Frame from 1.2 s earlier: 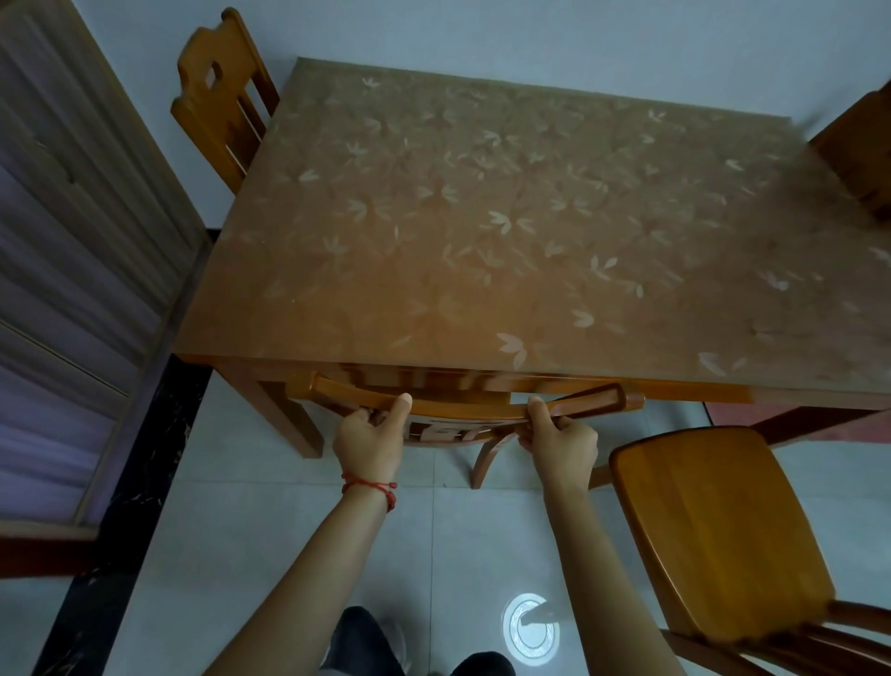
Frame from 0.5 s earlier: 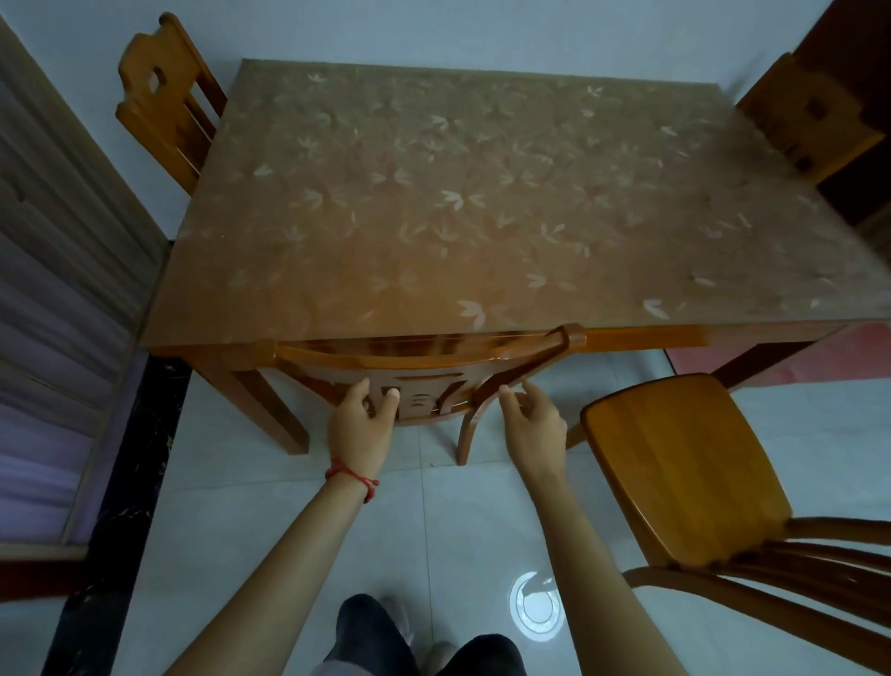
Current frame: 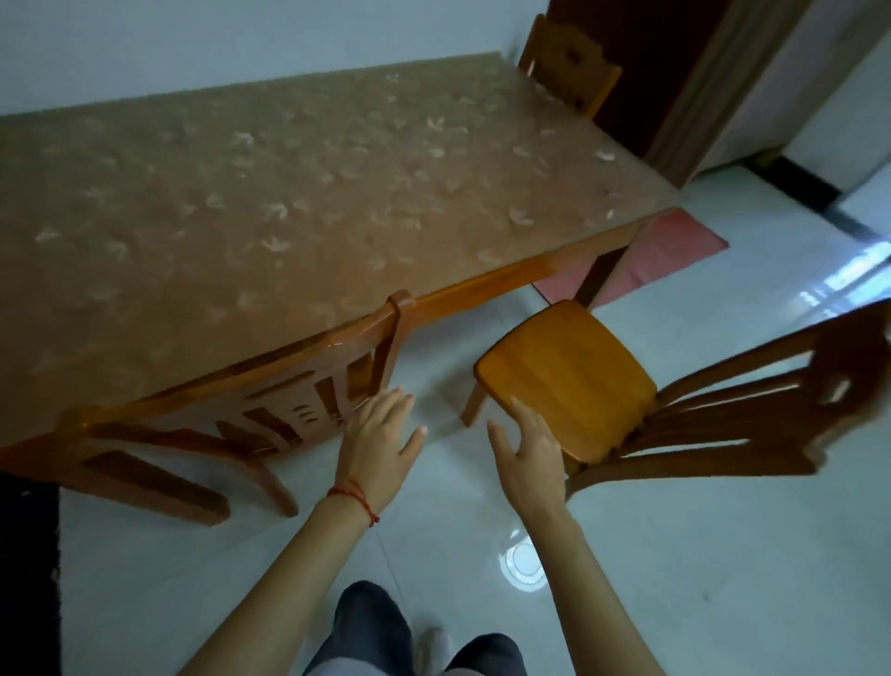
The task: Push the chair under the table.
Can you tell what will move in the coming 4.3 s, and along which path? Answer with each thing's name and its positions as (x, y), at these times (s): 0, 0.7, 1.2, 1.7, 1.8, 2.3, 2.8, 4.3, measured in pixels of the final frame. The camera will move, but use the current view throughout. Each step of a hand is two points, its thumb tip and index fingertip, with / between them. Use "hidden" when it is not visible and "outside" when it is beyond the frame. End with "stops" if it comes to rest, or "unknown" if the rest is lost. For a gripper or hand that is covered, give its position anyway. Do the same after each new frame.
left hand: (427, 420)/(411, 394) (593, 589)/(610, 549) outside outside outside outside outside (846, 405)/(851, 425)
right hand: (488, 416)/(506, 395) outside outside outside outside outside outside (883, 351)/(882, 367)

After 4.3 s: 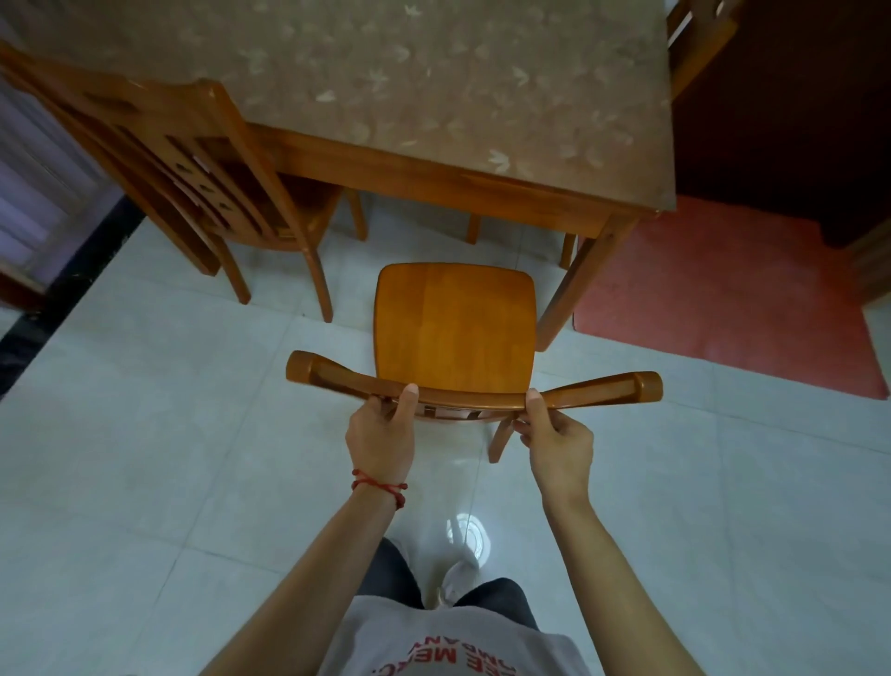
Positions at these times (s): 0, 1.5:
wooden dining chair: (457, 383) (456, 262)
left hand: (406, 381)/(410, 413) (399, 153)/(399, 177)
right hand: (532, 389)/(517, 404) (487, 172)/(472, 191)

